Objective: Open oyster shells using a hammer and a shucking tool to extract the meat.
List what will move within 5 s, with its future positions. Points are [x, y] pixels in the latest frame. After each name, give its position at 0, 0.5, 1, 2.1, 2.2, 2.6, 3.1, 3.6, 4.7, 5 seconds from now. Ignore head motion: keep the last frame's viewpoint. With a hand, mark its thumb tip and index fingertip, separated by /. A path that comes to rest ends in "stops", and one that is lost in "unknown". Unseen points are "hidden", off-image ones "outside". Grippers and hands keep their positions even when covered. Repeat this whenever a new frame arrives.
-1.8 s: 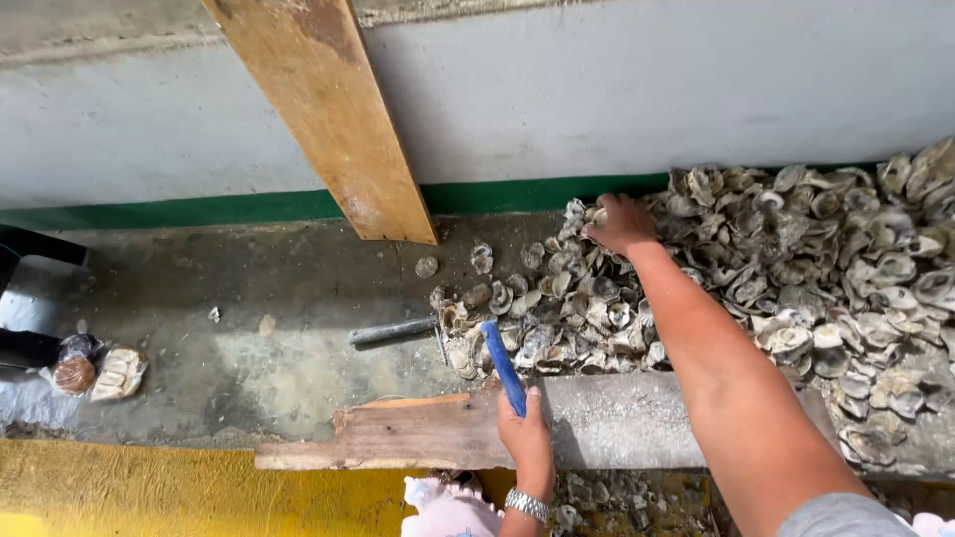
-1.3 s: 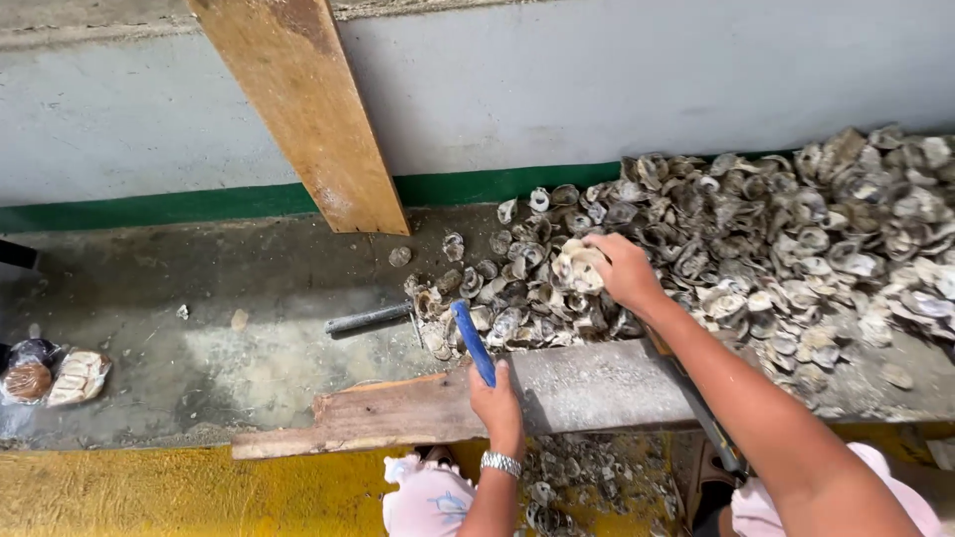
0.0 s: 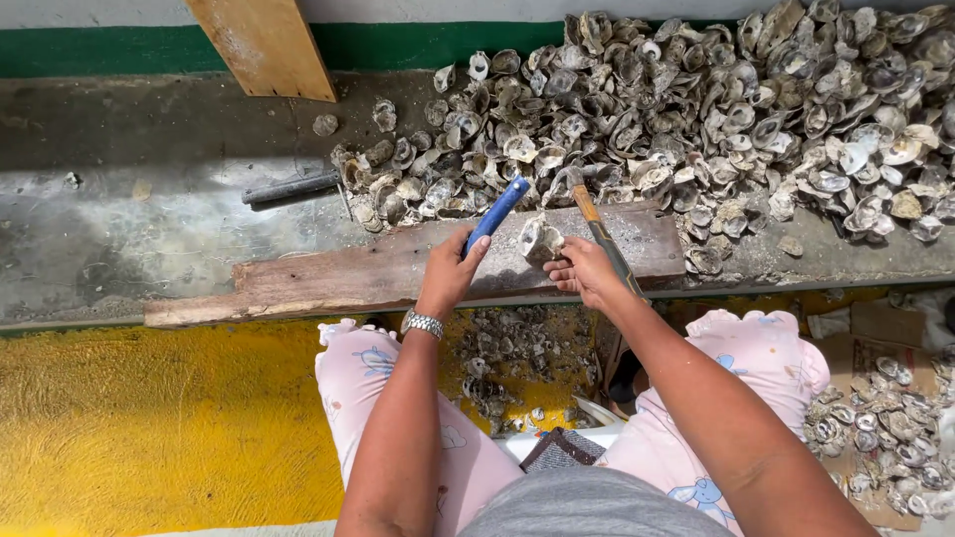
blue-handled shucking tool: [495, 215] [531, 244] [516, 240] [534, 240] [537, 239] [534, 245] [533, 244] [533, 243] [467, 248] [469, 241]
claw hammer with orange and black handle: [603, 237] [613, 230] [674, 219] [649, 319] [649, 317] [645, 320] [701, 307] [696, 321] [635, 246] [631, 260]
left hand: [487, 239]/[480, 236] [520, 266]/[506, 250] [512, 260]/[490, 254] [525, 264]/[504, 251] [526, 263]/[506, 250] [523, 269]/[502, 263] [522, 266]/[501, 272] [521, 267]/[500, 269] [468, 272]/[456, 273] [473, 266]/[460, 271]
right hand: [566, 252]/[567, 239] [598, 244]/[619, 220] [611, 221]/[620, 231] [594, 297]/[594, 301] [593, 298]/[592, 302] [591, 299]/[591, 302] [628, 288]/[629, 300] [621, 298]/[620, 306] [615, 256]/[630, 238] [530, 250]/[549, 218]

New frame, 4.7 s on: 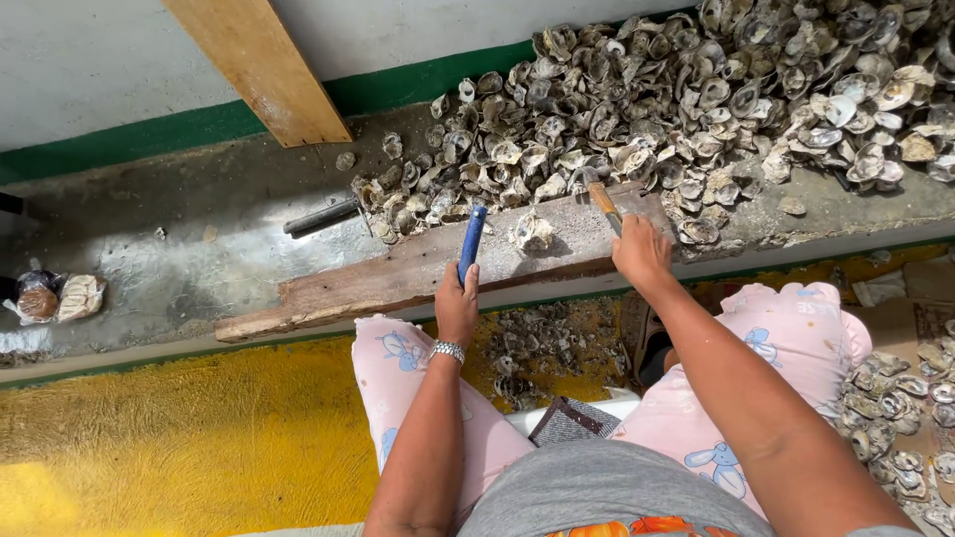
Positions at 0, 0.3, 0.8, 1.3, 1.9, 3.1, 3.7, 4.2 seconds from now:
blue-handled shucking tool: [472, 245] [475, 240] [474, 240] [468, 238] [509, 248] stops
claw hammer with orange and black handle: [616, 222] [614, 235] [614, 235] [614, 235] [621, 235] [585, 240] [579, 245] [571, 252]
left hand: [473, 265]/[466, 269] [479, 260]/[471, 267] [476, 259]/[465, 261] [471, 257]/[467, 263] [502, 264]/[493, 265] stops
right hand: [615, 241]/[627, 222] [533, 243]/[547, 213] [560, 254]/[546, 250] [544, 263]/[539, 256] [615, 245]/[637, 229] [584, 254]/[593, 256] [579, 260]/[587, 253] [568, 266]/[576, 266]

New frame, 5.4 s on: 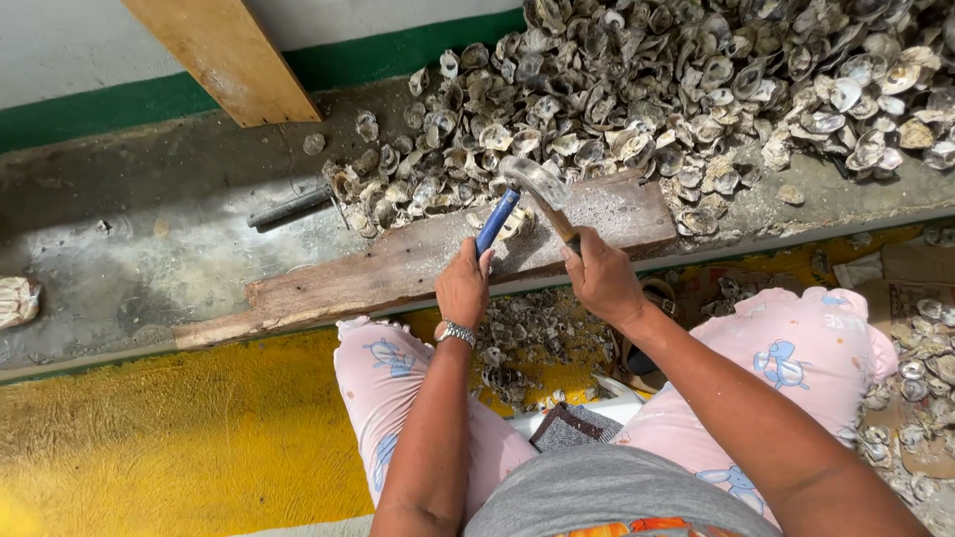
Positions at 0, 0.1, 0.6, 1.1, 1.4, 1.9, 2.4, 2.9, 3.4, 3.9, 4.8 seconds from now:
blue-handled shucking tool: [495, 222] [496, 216] [503, 218] [419, 233] [398, 237] stops
claw hammer with orange and black handle: [573, 242] [579, 241] [585, 232] [599, 227] [599, 231] [551, 239] [533, 243] [524, 247] [538, 244] [523, 238] [545, 232]
large whitish oyster shell: [516, 222] [516, 222] [516, 222] [516, 222] [515, 206] [491, 229] [484, 233] [480, 233] [484, 230] [482, 227] [501, 245]
left hand: [489, 249]/[473, 251] [490, 245]/[475, 248] [517, 251]/[499, 248] [452, 237]/[424, 219] [542, 235]/[519, 207] [475, 243]/[473, 236] [474, 241]/[472, 236] [475, 232]/[473, 228] [471, 231]/[472, 235] [467, 236]/[470, 237] [484, 243]/[483, 241]
right hand: [564, 249]/[573, 245] [571, 251]/[578, 238] [581, 239]/[590, 246] [591, 235]/[605, 237] [579, 226]/[583, 225] [542, 236]/[548, 250] [523, 244]/[534, 257] [514, 249]/[517, 241] [524, 241]/[529, 253] [516, 241]/[529, 253] [536, 233]/[547, 249]

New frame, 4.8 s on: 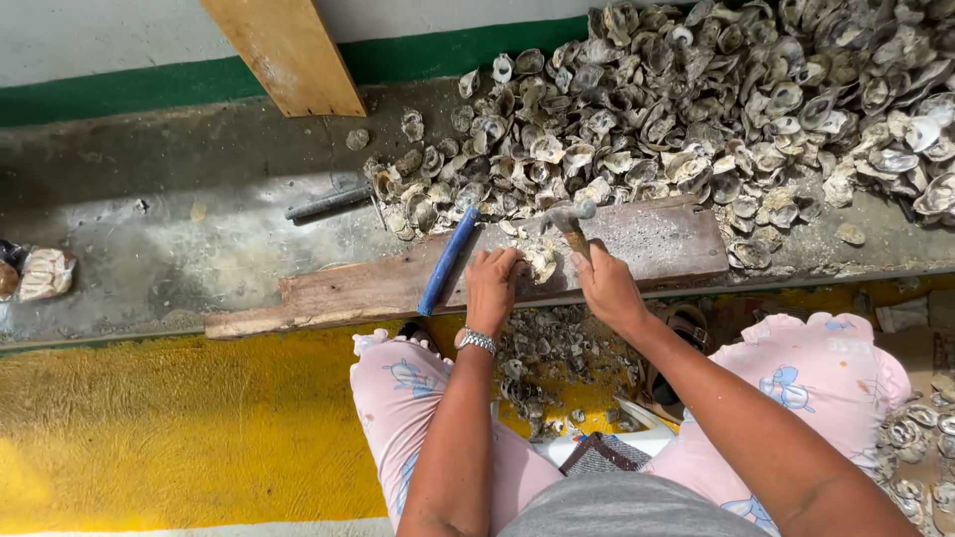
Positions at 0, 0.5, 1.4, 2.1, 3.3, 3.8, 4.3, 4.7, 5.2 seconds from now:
claw hammer with orange and black handle: [583, 254] [602, 247] [606, 291] [547, 260] [588, 301] [586, 304] [585, 304] [588, 306] [570, 264]
large whitish oyster shell: [537, 263] [536, 257] [539, 264] [488, 234] [522, 265] [521, 263] [521, 265] [518, 257] [473, 236]
left hand: [520, 259]/[519, 257] [489, 248]/[482, 239] [550, 286]/[534, 243] [469, 234]/[483, 245] [506, 264]/[496, 265] [505, 268]/[495, 270] [509, 272]/[497, 274] [503, 267]/[492, 268] [465, 247]/[459, 238]
right hand: [575, 254]/[583, 270] [594, 252]/[601, 261] [596, 260]/[592, 269] [538, 237]/[533, 221] [578, 294]/[568, 298] [582, 304]/[575, 284] [581, 306]/[576, 310] [587, 308]/[574, 306] [568, 280]/[574, 247]

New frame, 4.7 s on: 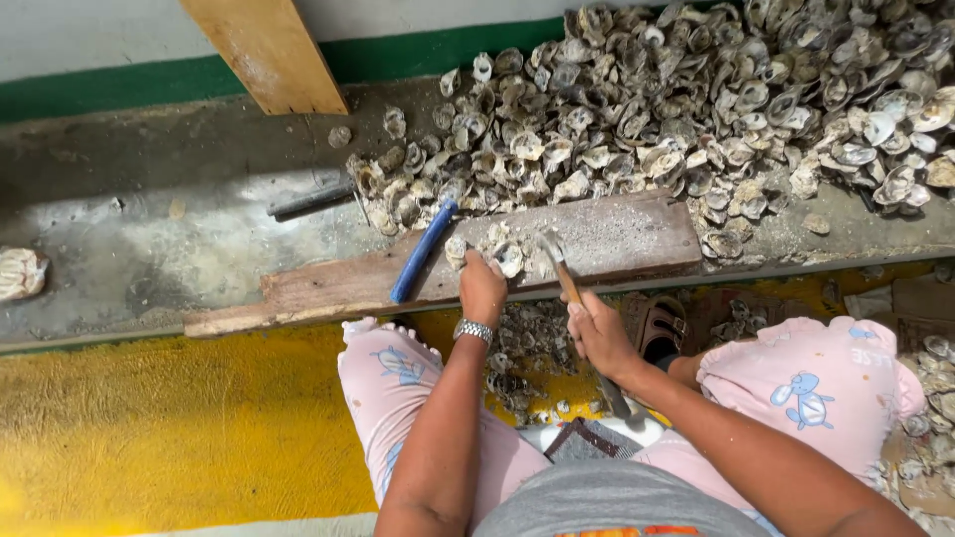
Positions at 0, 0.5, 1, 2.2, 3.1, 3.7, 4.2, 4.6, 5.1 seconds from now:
claw hammer with orange and black handle: [576, 303] [558, 263] [580, 325] [574, 282] [544, 283] [554, 257] [626, 358] [615, 334] [547, 285]
large whitish oyster shell: [507, 258] [463, 238] [490, 225] [503, 260] [431, 233] [454, 223] [521, 234] stops
small oyster shell piece: [457, 251] [457, 251] [457, 251] [457, 251] [457, 251] [457, 251] [481, 252] [487, 250] [485, 259]
left hand: [493, 268]/[482, 270] [455, 249]/[449, 240] [473, 238]/[472, 234] [488, 264]/[474, 266] [419, 235]/[417, 239] [450, 228]/[447, 232] [484, 251]/[468, 234] [476, 244]/[479, 239] [478, 262]/[466, 265]
right hand: [575, 305]/[563, 303] [556, 279]/[561, 246] [576, 339]/[576, 296] [567, 295]/[562, 292] [547, 299]/[531, 258] [554, 271]/[559, 230] [619, 370]/[617, 332] [608, 334]/[603, 318] [538, 288]/[550, 281]

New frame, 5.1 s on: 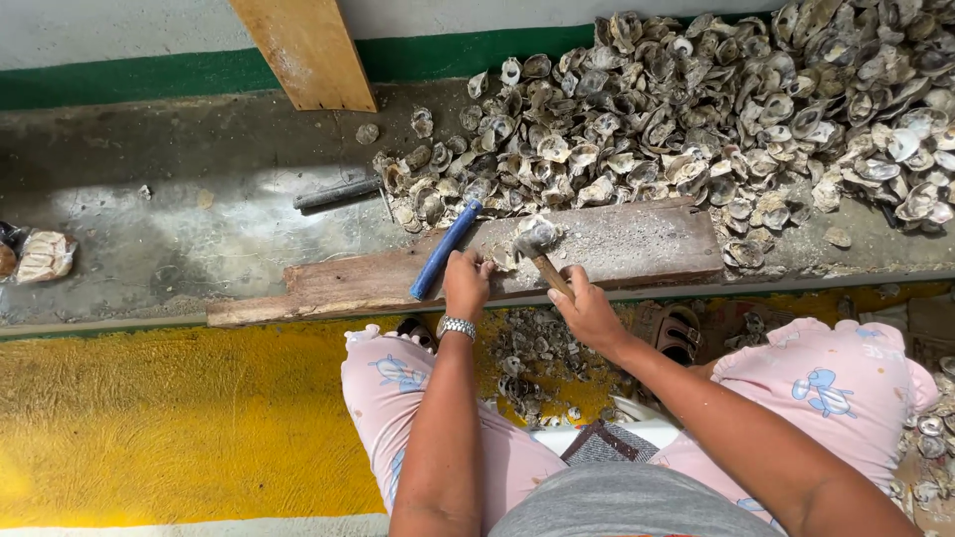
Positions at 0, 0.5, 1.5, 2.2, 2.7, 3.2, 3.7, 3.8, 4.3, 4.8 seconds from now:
blue-handled shucking tool: [445, 249] [445, 249] [445, 249] [511, 246] [532, 255] [536, 253] [538, 257] [543, 260] [535, 252] [538, 243]
claw hammer with orange and black handle: [563, 288] [543, 286] [646, 322] [663, 307] [649, 306] [624, 280] [609, 260] [614, 269] [629, 267] [610, 260]
small oyster shell piece: [501, 260] [495, 264] [522, 266] hidden hidden hidden hidden hidden hidden hidden
left hand: [492, 262]/[481, 264] [488, 266]/[480, 263] [520, 276]/[512, 260] [494, 268]/[489, 255] [517, 284]/[505, 264] [519, 286]/[506, 263] [522, 291]/[511, 268] [524, 290]/[513, 268] [520, 286]/[507, 262] [525, 290]/[511, 271]
right hand: [554, 291]/[566, 284] [540, 291]/[549, 284] [619, 313]/[623, 294] [648, 307]/[653, 307] [634, 307]/[645, 314] [617, 291]/[621, 283] [600, 267]/[604, 261] [606, 278]/[612, 265] [618, 273]/[624, 269] [604, 269]/[609, 265]

